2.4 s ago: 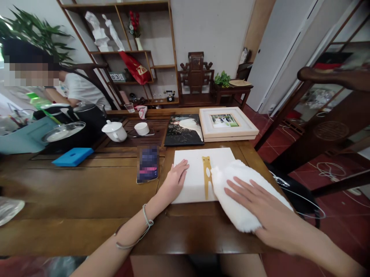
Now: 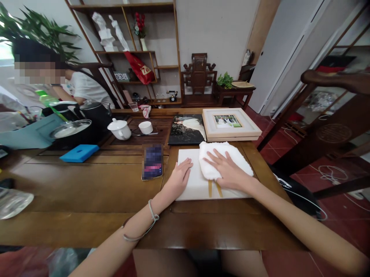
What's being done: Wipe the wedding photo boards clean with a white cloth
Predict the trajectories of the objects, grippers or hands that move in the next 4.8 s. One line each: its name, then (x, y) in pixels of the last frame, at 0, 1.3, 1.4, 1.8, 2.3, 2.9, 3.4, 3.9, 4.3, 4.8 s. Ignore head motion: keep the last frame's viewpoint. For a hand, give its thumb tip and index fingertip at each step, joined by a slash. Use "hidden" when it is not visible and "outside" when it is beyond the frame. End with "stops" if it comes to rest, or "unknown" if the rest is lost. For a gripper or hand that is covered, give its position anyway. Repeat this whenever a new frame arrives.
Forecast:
white fluffy cloth: (223, 162) (215, 178) (214, 174) (216, 200) (199, 158) (234, 172) (232, 172) (226, 182) (227, 165) (230, 183)
right hand: (220, 179)/(203, 160) (203, 191)/(199, 169) (199, 189)/(197, 165) (205, 222)/(193, 194) (190, 158)/(190, 158) (237, 180)/(219, 161) (228, 183)/(212, 162) (228, 204)/(204, 180) (231, 177)/(211, 162) (240, 202)/(210, 182)

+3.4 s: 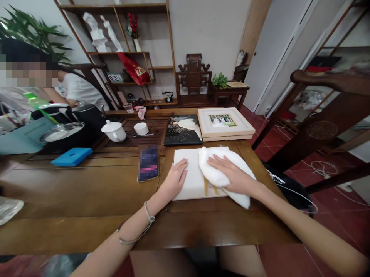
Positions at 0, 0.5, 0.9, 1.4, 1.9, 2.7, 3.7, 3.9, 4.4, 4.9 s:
white fluffy cloth: (227, 170) (221, 180) (222, 164) (225, 181) (235, 155) (229, 155) (231, 156) (238, 181) (224, 160) (228, 205)
right hand: (223, 181)/(207, 161) (224, 201)/(200, 179) (226, 175)/(206, 161) (234, 199)/(205, 181) (237, 164)/(220, 149) (230, 165)/(213, 149) (229, 167)/(213, 149) (247, 199)/(217, 176) (217, 166)/(205, 149) (242, 228)/(201, 201)

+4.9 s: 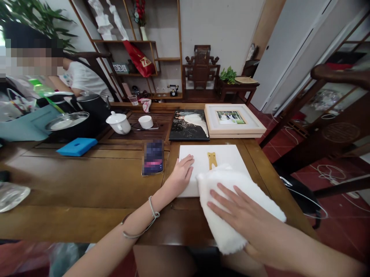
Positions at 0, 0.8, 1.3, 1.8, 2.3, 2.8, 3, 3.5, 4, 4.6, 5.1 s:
white fluffy cloth: (236, 206) (225, 203) (213, 171) (221, 177) (199, 154) (233, 155) (246, 181) (237, 155) (247, 167) (255, 195) (236, 156)
left hand: (191, 168)/(197, 162) (189, 166)/(196, 161) (188, 160)/(195, 157) (191, 163)/(198, 161) (191, 167)/(199, 164) stops
right hand: (250, 231)/(207, 201) (216, 230)/(196, 197) (198, 186)/(193, 166) (225, 185)/(208, 170) (196, 155)/(188, 153) (236, 161)/(221, 148) (260, 197)/(229, 176) (236, 169)/(217, 150) (254, 175)/(227, 161) (269, 219)/(228, 188) (229, 173)/(214, 153)

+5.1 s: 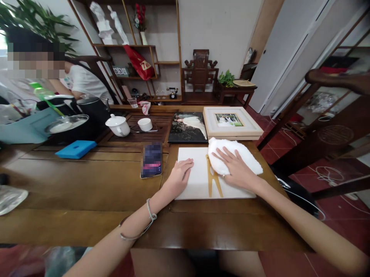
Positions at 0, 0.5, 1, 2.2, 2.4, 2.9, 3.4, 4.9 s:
white fluffy cloth: (234, 158) (236, 164) (228, 195) (220, 176) (212, 172) (222, 179) (210, 158) (238, 157)
right hand: (227, 175)/(212, 155) (233, 182)/(215, 161) (241, 221)/(204, 194) (211, 188)/(198, 169) (200, 193)/(191, 170) (228, 191)/(207, 178) (207, 159)/(199, 155) (234, 172)/(221, 153)

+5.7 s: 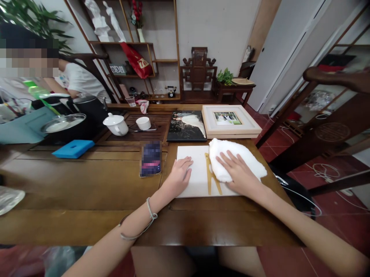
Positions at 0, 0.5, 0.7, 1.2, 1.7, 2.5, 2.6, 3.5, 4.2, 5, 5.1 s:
white fluffy cloth: (236, 162) (244, 171) (235, 153) (250, 197) (229, 156) (227, 162) (225, 160) (217, 168) (211, 158) (211, 178) (216, 196)
left hand: (189, 169)/(195, 164) (190, 169)/(195, 164) (190, 169)/(195, 164) (189, 169)/(195, 164) (190, 169)/(195, 164) (189, 169)/(195, 164) (189, 170)/(195, 164) (188, 166)/(192, 157) (189, 167)/(195, 167) (186, 161)/(189, 152) (187, 162)/(191, 155)
right hand: (232, 179)/(217, 158) (250, 183)/(225, 164) (235, 163)/(219, 147) (265, 216)/(228, 190) (224, 171)/(210, 153) (221, 166)/(208, 152) (219, 169)/(204, 154) (209, 188)/(195, 168) (204, 159)/(197, 157) (208, 198)/(190, 179) (220, 219)/(193, 198)

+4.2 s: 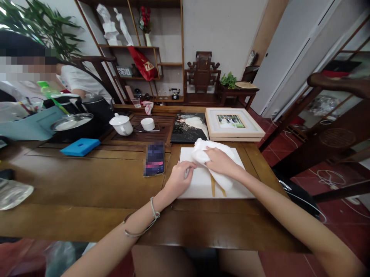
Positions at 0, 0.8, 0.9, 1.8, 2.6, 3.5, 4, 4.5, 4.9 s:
white fluffy cloth: (214, 160) (214, 180) (219, 198) (256, 200) (246, 183) (247, 185) (239, 165) (249, 188) (236, 158)
left hand: (192, 168)/(197, 169) (189, 163)/(193, 154) (190, 163)/(195, 157) (193, 172)/(199, 165) stops
right hand: (208, 161)/(200, 159) (210, 200)/(193, 180) (223, 221)/(195, 199) (273, 221)/(234, 197) (255, 204)/(225, 181) (252, 208)/(225, 184) (237, 176)/(219, 157) (259, 210)/(225, 183) (232, 172)/(216, 154)

